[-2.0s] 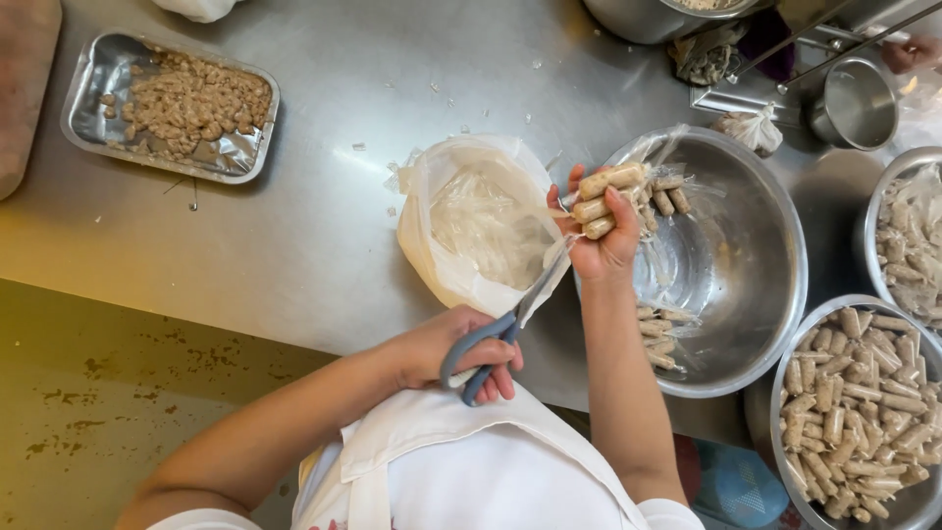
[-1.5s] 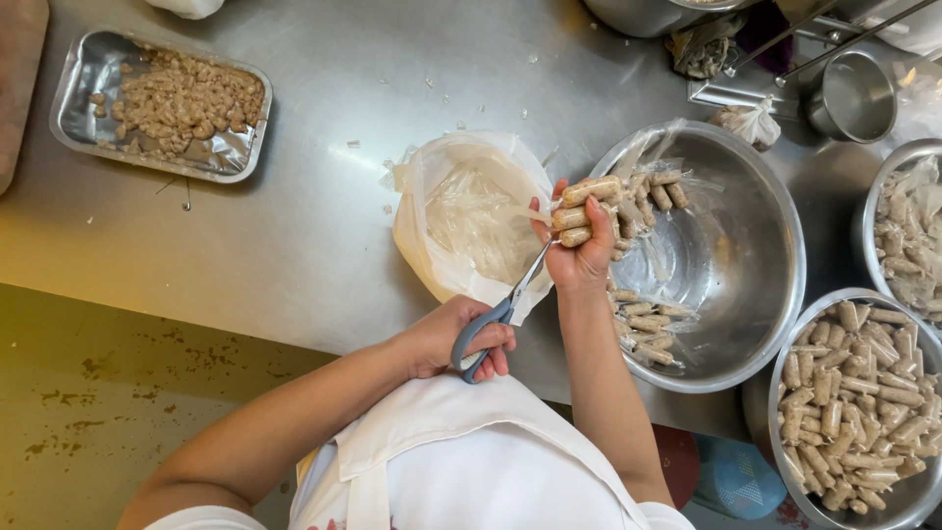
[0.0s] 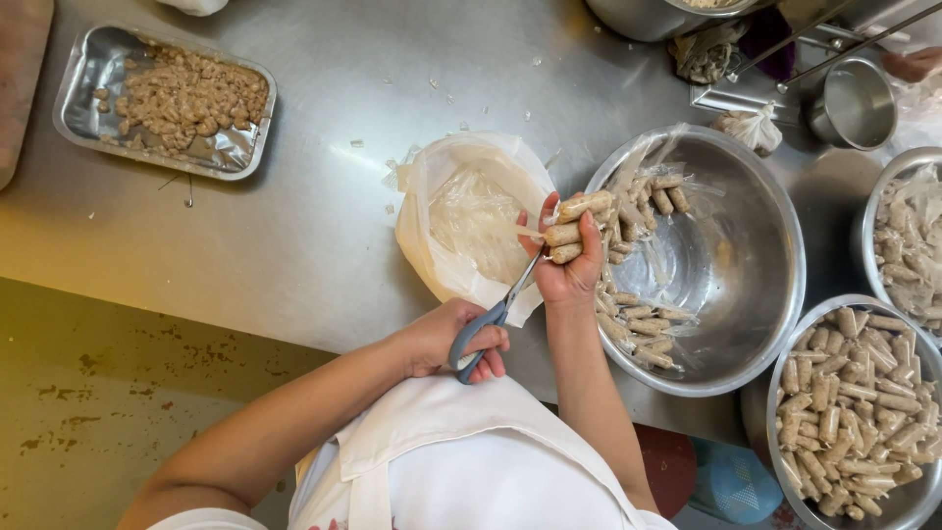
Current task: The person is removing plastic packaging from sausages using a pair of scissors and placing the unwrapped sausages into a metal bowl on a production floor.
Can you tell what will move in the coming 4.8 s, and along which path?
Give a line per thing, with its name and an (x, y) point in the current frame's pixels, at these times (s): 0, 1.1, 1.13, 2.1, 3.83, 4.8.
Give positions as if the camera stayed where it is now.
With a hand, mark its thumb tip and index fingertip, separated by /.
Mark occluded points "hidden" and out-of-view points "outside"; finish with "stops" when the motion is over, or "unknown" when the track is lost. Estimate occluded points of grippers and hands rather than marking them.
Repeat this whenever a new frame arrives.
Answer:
blue-handled scissors: (500, 309) (483, 306) (483, 305) (469, 304) (526, 273) (525, 261)
bunch of sausages: (577, 225) (563, 239) (560, 239) (552, 248) hidden hidden
left hand: (509, 336)/(506, 351) (487, 338)/(483, 343) (488, 337)/(484, 342) (473, 322)/(473, 346) (538, 293)/(530, 298) (541, 281)/(537, 285)
right hand: (585, 214)/(582, 199) (568, 233)/(566, 207) (564, 235)/(562, 208) (525, 238)/(539, 233) (927, 396)/(933, 424) (634, 236)/(642, 203)

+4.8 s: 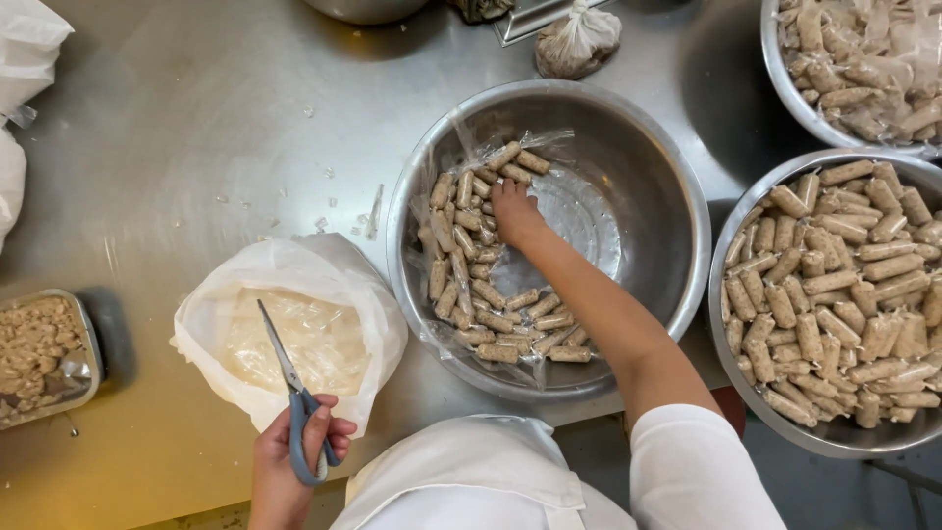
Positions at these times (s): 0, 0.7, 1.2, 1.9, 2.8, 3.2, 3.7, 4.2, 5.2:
blue-handled scissors: (299, 396) (314, 390) (340, 453) (344, 429) (317, 433) (295, 444) (256, 484) (258, 478) (255, 488)
bunch of sausages: (509, 183) (542, 174) (497, 235) (638, 183) (363, 297) (320, 335) (313, 351) (321, 351) (306, 359)
single wrapped sausage: hidden hidden hidden (585, 214) (526, 256) stops
left hand: (323, 408)/(335, 404) (339, 399)/(347, 395) (357, 477)/(359, 446) (342, 469)/(352, 443) (332, 480)/(329, 465) (310, 488)/(316, 475) (268, 525)/(280, 520) (272, 509)/(286, 512) (272, 521)/(287, 524)
right hand: (510, 227)/(500, 187) (534, 186)/(554, 164) (475, 261)/(485, 231) (596, 178)/(649, 200) (368, 294)/(343, 280) (320, 319)/(301, 318) (299, 331)/(296, 336) (308, 337)/(304, 340) (312, 346)/(288, 346)

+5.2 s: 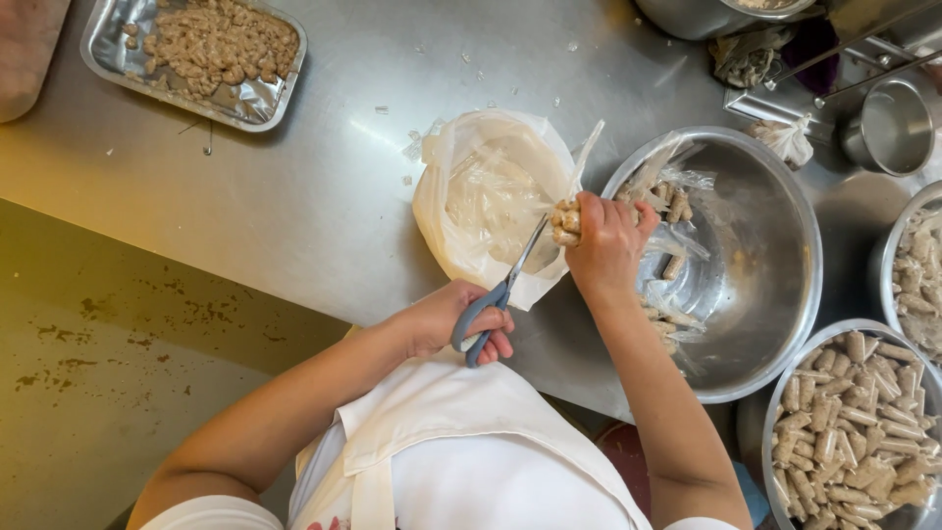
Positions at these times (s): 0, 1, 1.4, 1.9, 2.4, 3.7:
blue-handled scissors: (503, 290) (486, 287) (491, 285) (483, 280) (537, 309) (513, 284)
bunch of sausages: (580, 221) (571, 242) (572, 241) (568, 243) (637, 190) (599, 206)
left hand: (511, 322)/(509, 334) (489, 319)/(485, 324) (492, 319)/(491, 323) (490, 308)/(481, 317) (544, 345)/(538, 356) (522, 316)/(517, 332)
right hand: (590, 215)/(583, 202) (572, 229)/(568, 220) (563, 238)/(572, 218) (556, 241)/(568, 220) (631, 181)/(627, 166) (596, 195)/(595, 186)

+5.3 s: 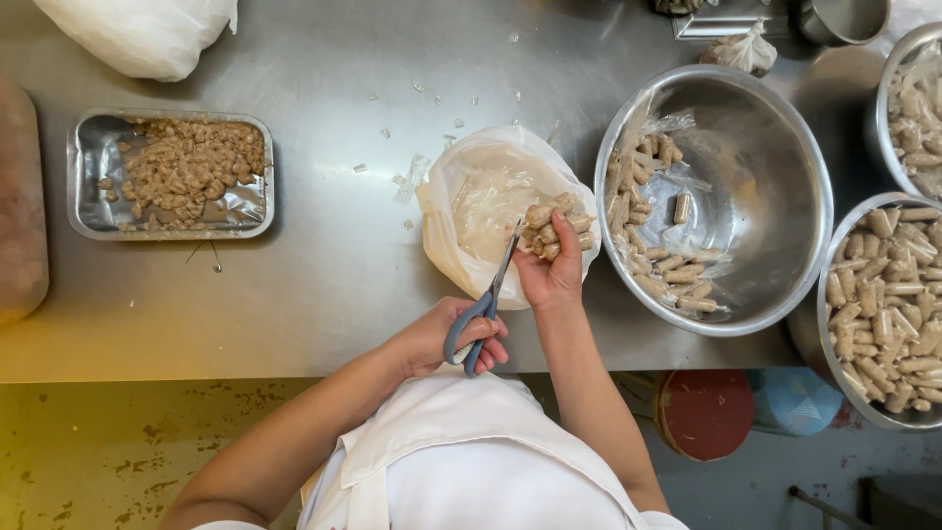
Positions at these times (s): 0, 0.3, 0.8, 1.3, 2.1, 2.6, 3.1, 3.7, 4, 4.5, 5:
blue-handled scissors: (489, 299) (476, 304) (484, 300) (509, 257) (626, 245) (612, 244) (627, 231) (622, 254) (610, 278) (581, 297) (537, 304)
bunch of sausages: (556, 230) (571, 231) (566, 242) outside hidden hidden hidden hidden hidden hidden hidden
bunch of sausages: hidden hidden hidden hidden hidden (663, 145) (660, 150) (643, 170) (723, 178) (656, 220) (590, 232)
left hand: (499, 328)/(503, 336) (486, 322)/(489, 337) (494, 317)/(496, 334) (522, 275)/(520, 282) (644, 257)/(635, 261) (631, 256)/(625, 259) (646, 245)/(639, 246) (644, 270)/(632, 268) (635, 302)/(620, 293) (594, 329)/(574, 325) (546, 339)/(535, 342)
right hand: (555, 208)/(550, 204) (566, 210)/(568, 213) (577, 238)/(580, 229) (927, 302)/outside (668, 204)/(682, 194) (657, 167)/(674, 138) (663, 166)/(664, 134) (634, 197)/(641, 172) (703, 196)/(702, 180) (646, 254)/(641, 220) (594, 259)/(585, 229)

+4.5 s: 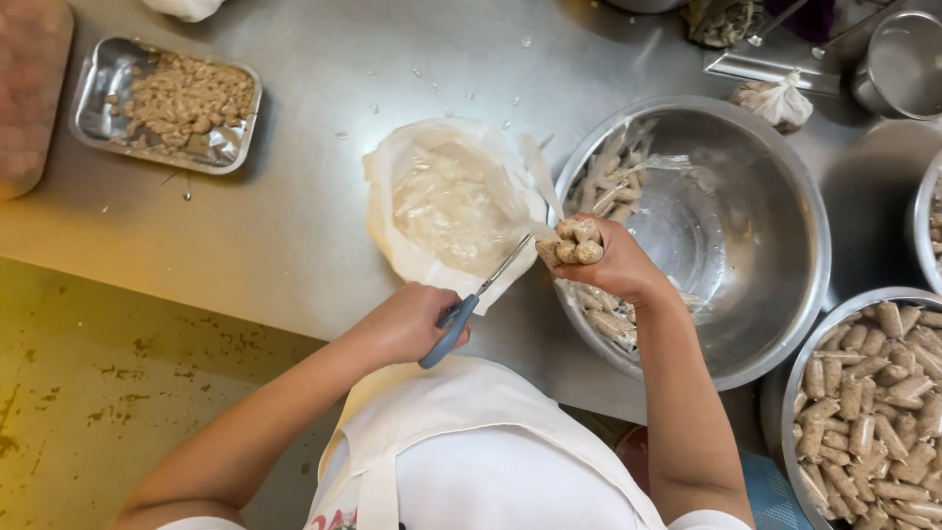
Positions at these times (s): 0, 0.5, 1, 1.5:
blue-handled scissors: (469, 302) (421, 296) (413, 292) (402, 290)
bunch of sausages: (573, 243) (508, 241) (498, 231) (492, 224)
left hand: (470, 336)/(458, 329) (418, 334)/(410, 335) (414, 322)/(414, 330) (405, 316)/(400, 332)
right hand: (555, 276)/(559, 239) (503, 269)/(506, 238) (508, 254)/(512, 229) (503, 247)/(505, 225)

